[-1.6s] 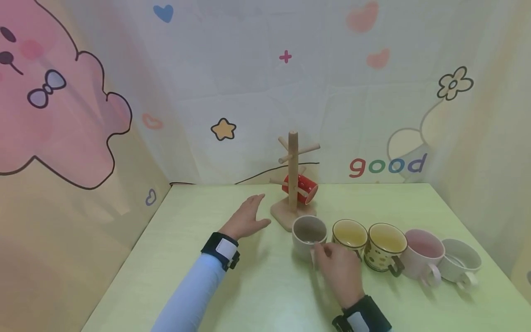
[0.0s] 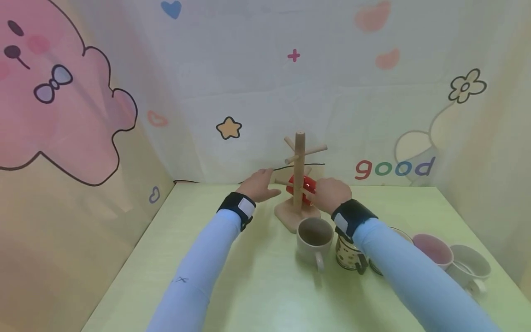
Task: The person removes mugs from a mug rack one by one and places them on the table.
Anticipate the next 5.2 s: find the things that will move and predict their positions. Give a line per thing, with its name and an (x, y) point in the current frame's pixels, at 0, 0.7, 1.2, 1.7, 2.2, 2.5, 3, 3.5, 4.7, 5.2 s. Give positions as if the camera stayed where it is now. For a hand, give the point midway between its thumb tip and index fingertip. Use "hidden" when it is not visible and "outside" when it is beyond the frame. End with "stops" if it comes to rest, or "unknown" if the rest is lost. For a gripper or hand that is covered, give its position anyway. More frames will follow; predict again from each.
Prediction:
red mug with white interior: (303, 190) (302, 188) (300, 188) (295, 187) (294, 187) (292, 186) (292, 185) (290, 187) (290, 192) (289, 193)
left hand: (280, 180) (283, 185) (283, 186) (284, 191) (290, 198) (293, 200) (297, 201) (292, 200) (292, 177) (291, 176)
right hand: (312, 197) (302, 198) (309, 195) (319, 190) (322, 187) (324, 186) (325, 184) (323, 189) (299, 198) (300, 198)

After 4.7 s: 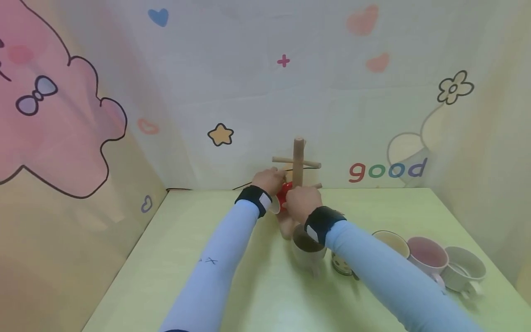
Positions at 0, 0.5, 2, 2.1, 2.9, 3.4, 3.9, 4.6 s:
red mug with white interior: (283, 197) (282, 198) (278, 208) (278, 207) (281, 210) stops
left hand: (286, 181) (285, 181) (273, 189) (273, 189) (277, 192) (277, 194) stops
right hand: (293, 203) (294, 203) (306, 193) (307, 193) (313, 190) (313, 191) (312, 190) (312, 187)

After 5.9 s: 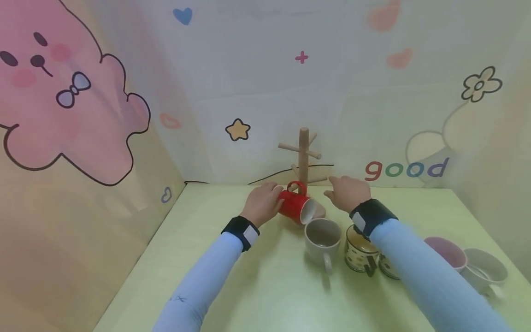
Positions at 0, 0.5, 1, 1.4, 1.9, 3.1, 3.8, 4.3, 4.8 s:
red mug with white interior: (297, 206) (297, 206) (298, 207) (297, 206) (298, 206) (288, 211) (280, 211) (277, 219) (284, 219)
left hand: (286, 195) (290, 203) (298, 211) (301, 210) (296, 206) (290, 213) (284, 214) (280, 210) (284, 209)
right hand: (328, 186) (324, 203) (324, 231) (326, 233) (329, 235) (332, 235) (334, 230) (335, 226) (330, 220)

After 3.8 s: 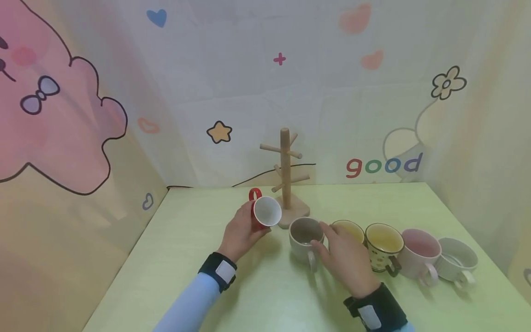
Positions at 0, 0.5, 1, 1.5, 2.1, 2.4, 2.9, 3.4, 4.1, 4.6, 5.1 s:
red mug with white interior: (265, 212) (262, 220) (267, 220) (279, 229) (277, 240) (272, 237) (267, 236) (271, 225) (274, 221) (274, 228) (273, 235)
left hand: (268, 214) (264, 211) (268, 210) (279, 216) (280, 226) (278, 221) (270, 220) (267, 207) (250, 210) (244, 214) (244, 217)
right hand: (317, 228) (317, 224) (312, 218) (296, 213) (292, 227) (291, 233) (289, 241) (286, 236) (285, 236) (278, 245) (274, 249)

